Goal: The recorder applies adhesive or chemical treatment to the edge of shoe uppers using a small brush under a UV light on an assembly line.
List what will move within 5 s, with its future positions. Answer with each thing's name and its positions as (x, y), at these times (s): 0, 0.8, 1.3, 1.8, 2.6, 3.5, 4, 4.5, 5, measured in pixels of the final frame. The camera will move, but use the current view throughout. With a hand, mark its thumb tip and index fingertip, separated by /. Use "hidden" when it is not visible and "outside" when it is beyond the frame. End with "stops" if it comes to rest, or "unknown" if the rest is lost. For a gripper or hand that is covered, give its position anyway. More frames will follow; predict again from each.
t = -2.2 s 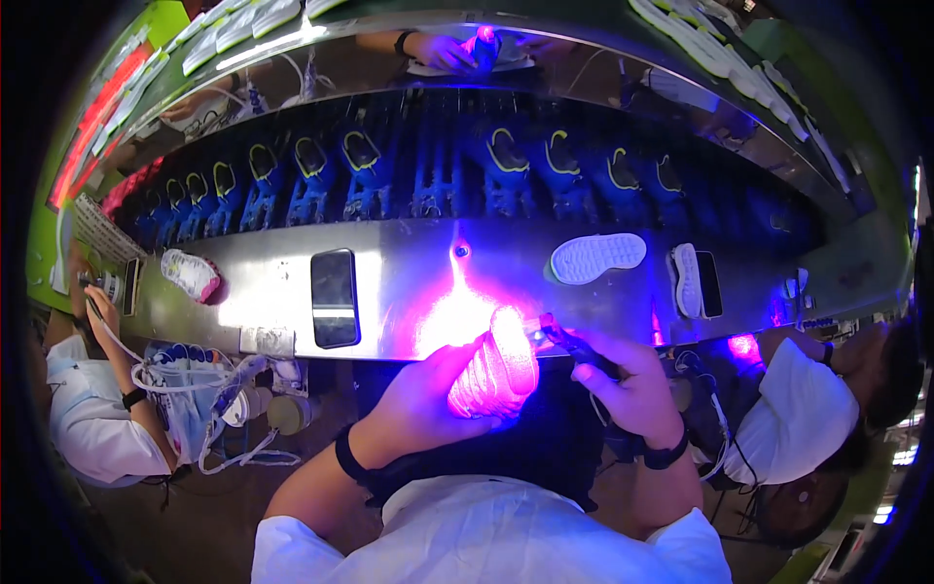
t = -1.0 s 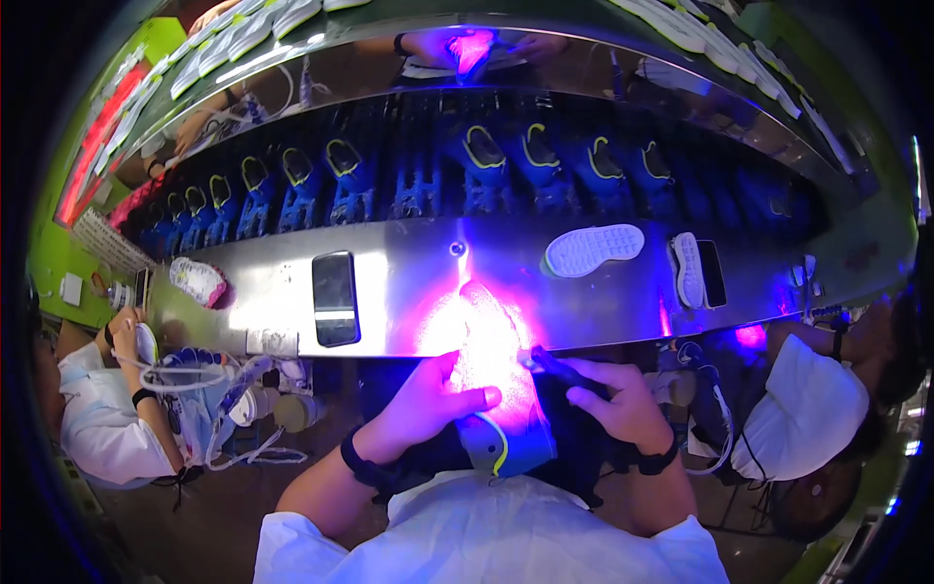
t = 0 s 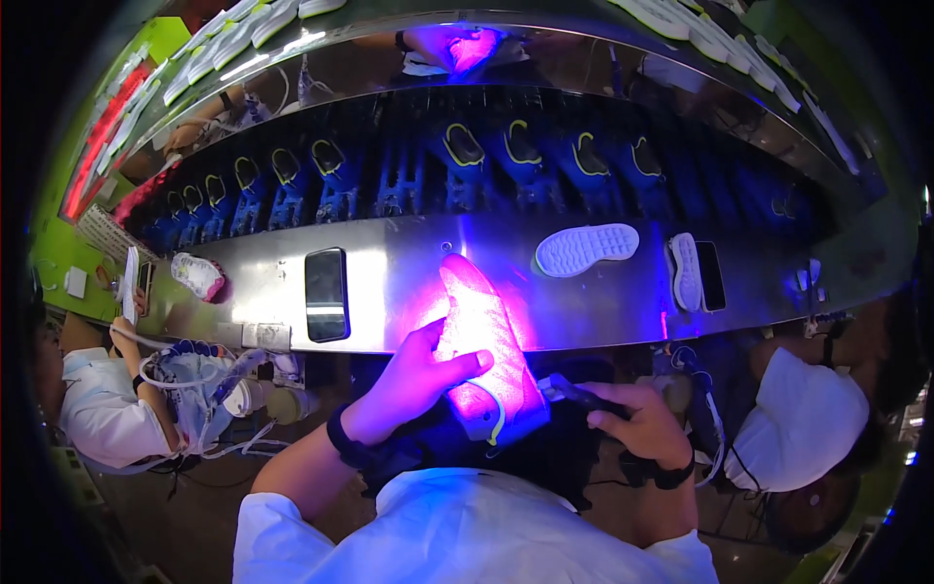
small black-handled brush: (584, 397) (585, 394) (580, 369) (587, 344) (589, 378) (635, 325) (635, 318) (654, 324) (646, 319)
blue shoe upper with lime trim: (489, 350) (462, 358) (476, 374) (497, 360) (475, 391) (382, 179) (365, 165) stops
blue shoe upper with lime trim: (527, 159) (527, 159) (527, 159) (527, 159) (527, 159) (527, 159) (527, 159) (504, 161) (533, 231)
left hand: (483, 358)/(477, 323) (450, 349)/(458, 327) (439, 346)/(474, 357) (452, 347)/(509, 373) (433, 370)/(496, 391) (385, 132)/(373, 131) (448, 130)/(439, 121) (490, 120)/(482, 117) (501, 271)/(492, 244)
right hand: (584, 417)/(575, 381) (588, 419)/(574, 382) (600, 395)/(582, 352) (604, 366)/(588, 325) (578, 392)/(574, 356) (626, 354)/(623, 342) (629, 343)/(629, 332) (645, 345)/(640, 347) (638, 345)/(639, 319)

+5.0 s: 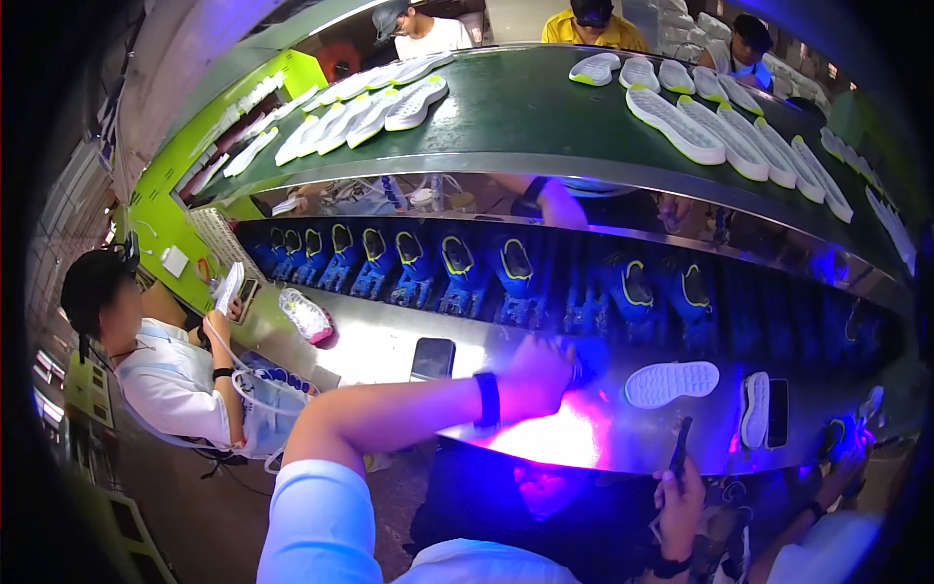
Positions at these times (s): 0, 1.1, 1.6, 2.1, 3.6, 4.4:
small black-handled brush: (680, 451) (599, 455) (606, 484) (614, 525) (691, 475) (678, 469)
blue shoe upper with lime trim: (579, 362) (533, 484) (542, 486) (548, 484) (622, 437) (606, 480)
left hand: (555, 388)/(553, 362) (532, 530)/(542, 500) (533, 531)/(550, 504) (545, 534)/(564, 497) (639, 470)/(641, 407) (588, 530)/(607, 450)
right hand: (665, 475)/(675, 450) (603, 470)/(604, 447) (606, 500)/(605, 473) (608, 539)/(608, 511) (686, 499)/(692, 466) (672, 490)/(675, 455)

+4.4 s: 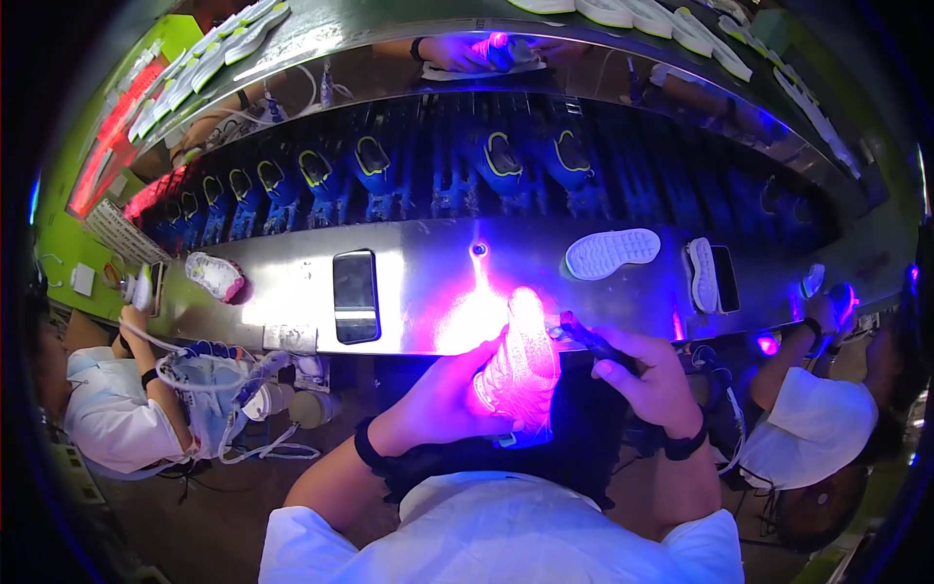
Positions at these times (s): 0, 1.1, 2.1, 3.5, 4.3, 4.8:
small black-handled brush: (598, 345) (608, 409) (650, 365) (616, 368) (647, 311) (630, 330)
blue shoe upper with lime trim: (520, 368) (523, 369) (558, 370) (543, 346) (563, 347) (555, 332)
left hand: (515, 427)/(512, 334) (521, 384)/(513, 344) (517, 337)/(548, 355) (536, 359)/(517, 299) (558, 396)/(529, 303) (557, 374)/(524, 286)
right hand: (597, 369)/(592, 329) (615, 429)/(601, 395) (661, 386)/(653, 346) (627, 393)/(621, 352) (648, 342)/(647, 296) (631, 353)/(629, 316)

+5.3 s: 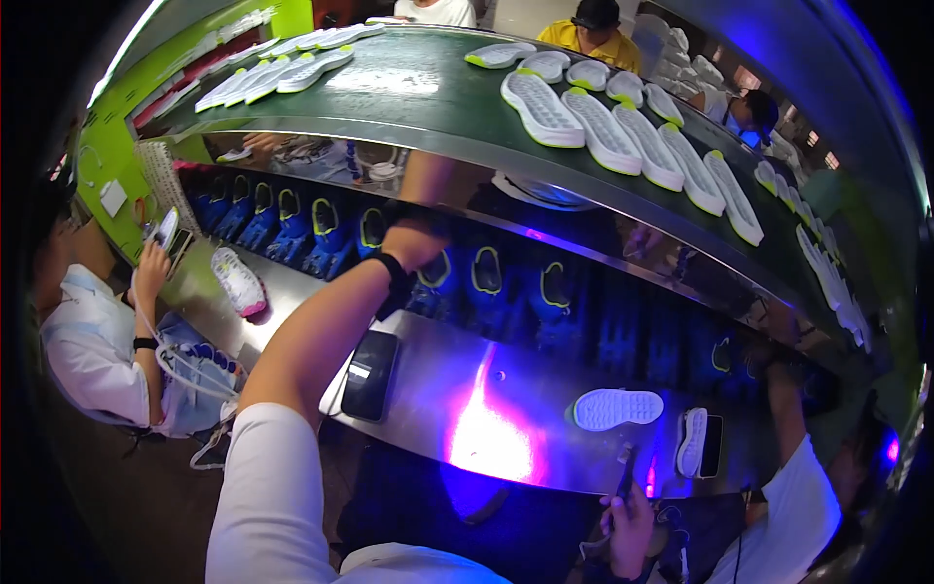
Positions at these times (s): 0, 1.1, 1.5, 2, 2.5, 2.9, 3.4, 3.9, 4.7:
small black-handled brush: (626, 476) (625, 479) (606, 495) (543, 472) (547, 505) (554, 530) (571, 543) (602, 556) (634, 487)
blue shoe upper with lime trim: (553, 296) (528, 453) (530, 520) (480, 509) (483, 504) (496, 510) (545, 531) (603, 526) (584, 454)
left hand: (440, 241)/(424, 238) (501, 449)/(524, 420) (506, 502)/(507, 457) (484, 545)/(488, 515) (480, 546)/(494, 522) (491, 547)/(506, 519) (522, 546)/(537, 506) (573, 528)/(579, 480) (550, 475)/(573, 414)
right hand: (613, 499)/(622, 477) (617, 500)/(624, 480) (605, 509)/(613, 485) (548, 487)/(550, 465) (547, 519)/(548, 496) (553, 543)/(550, 520) (569, 558)/(566, 534) (589, 572)/(594, 548) (624, 507)/(635, 481)

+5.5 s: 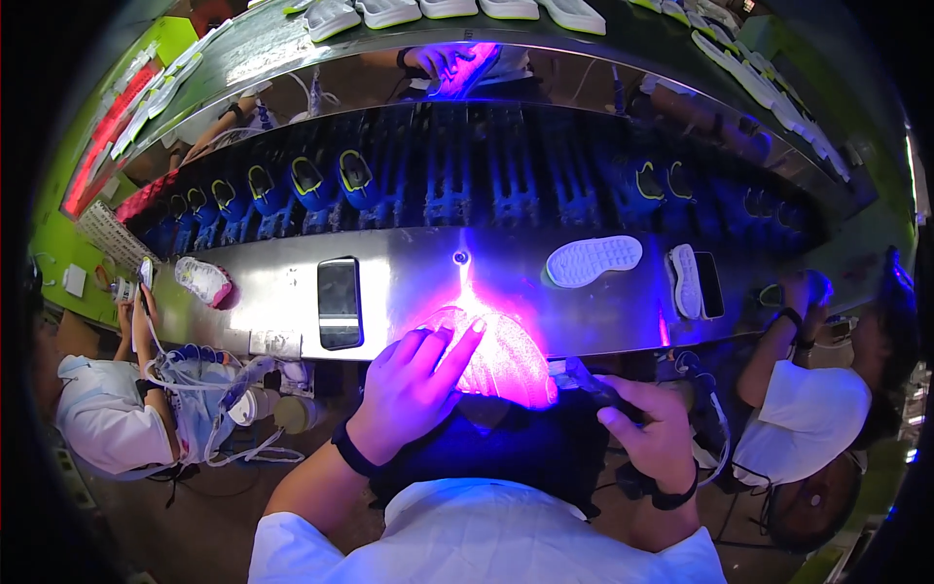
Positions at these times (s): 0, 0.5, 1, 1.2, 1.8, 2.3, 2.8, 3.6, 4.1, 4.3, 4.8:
small black-handled brush: (601, 391) (609, 375) (598, 334) (597, 334) (582, 358) (596, 372) (617, 388) (639, 358) (624, 345) (610, 350) (612, 353)
blue shoe upper with lime trim: (485, 358) (504, 361) (523, 357) (522, 361) (515, 375) (536, 367) (535, 360) (552, 368) (541, 368) (533, 372) (550, 371)
left hand: (459, 384)/(477, 327) (485, 397)/(503, 324) (519, 418)/(515, 335) (522, 425)/(519, 341) (524, 410)/(525, 363) (536, 384)/(520, 351) (539, 369)/(515, 332) (513, 341)/(540, 352) (502, 355)/(558, 376) (504, 363)/(565, 382) (520, 353)/(546, 341)
right hand: (599, 419)/(597, 380) (615, 398)/(612, 360) (600, 361)/(598, 327) (601, 358)/(600, 320) (586, 380)/(584, 351) (600, 395)/(594, 366) (624, 413)/(614, 382) (654, 379)/(647, 343) (635, 364)/(628, 329) (623, 374)/(614, 338) (614, 372)/(613, 341)

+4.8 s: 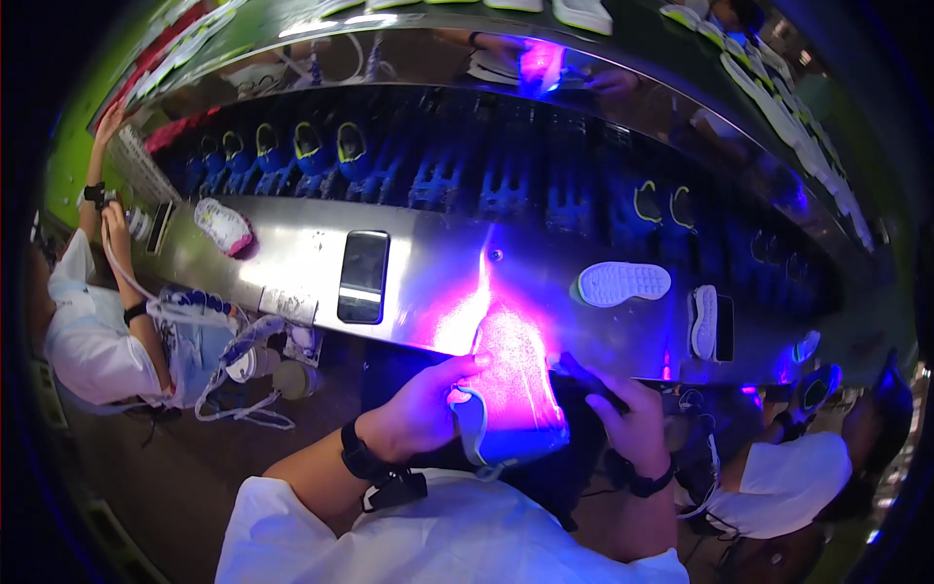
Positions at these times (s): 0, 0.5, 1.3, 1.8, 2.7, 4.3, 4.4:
small black-handled brush: (590, 381) (627, 418) (607, 447) (653, 372) (649, 311) (671, 320) (672, 321)
blue shoe upper with lime trim: (508, 390) (521, 366) (504, 374) (461, 196) (416, 151) stops
left hand: (481, 363)/(517, 355) (480, 370)/(518, 362) (482, 393)/(512, 396) (464, 184)/(435, 158) (498, 285)/(487, 292) (510, 311)/(496, 323) (510, 312)/(495, 324)
right hand: (587, 402)/(593, 369) (616, 438)/(628, 401) (606, 472)/(603, 433) (646, 401)/(652, 376) (640, 335)/(645, 318) (658, 341)/(662, 328) (658, 341)/(661, 328)

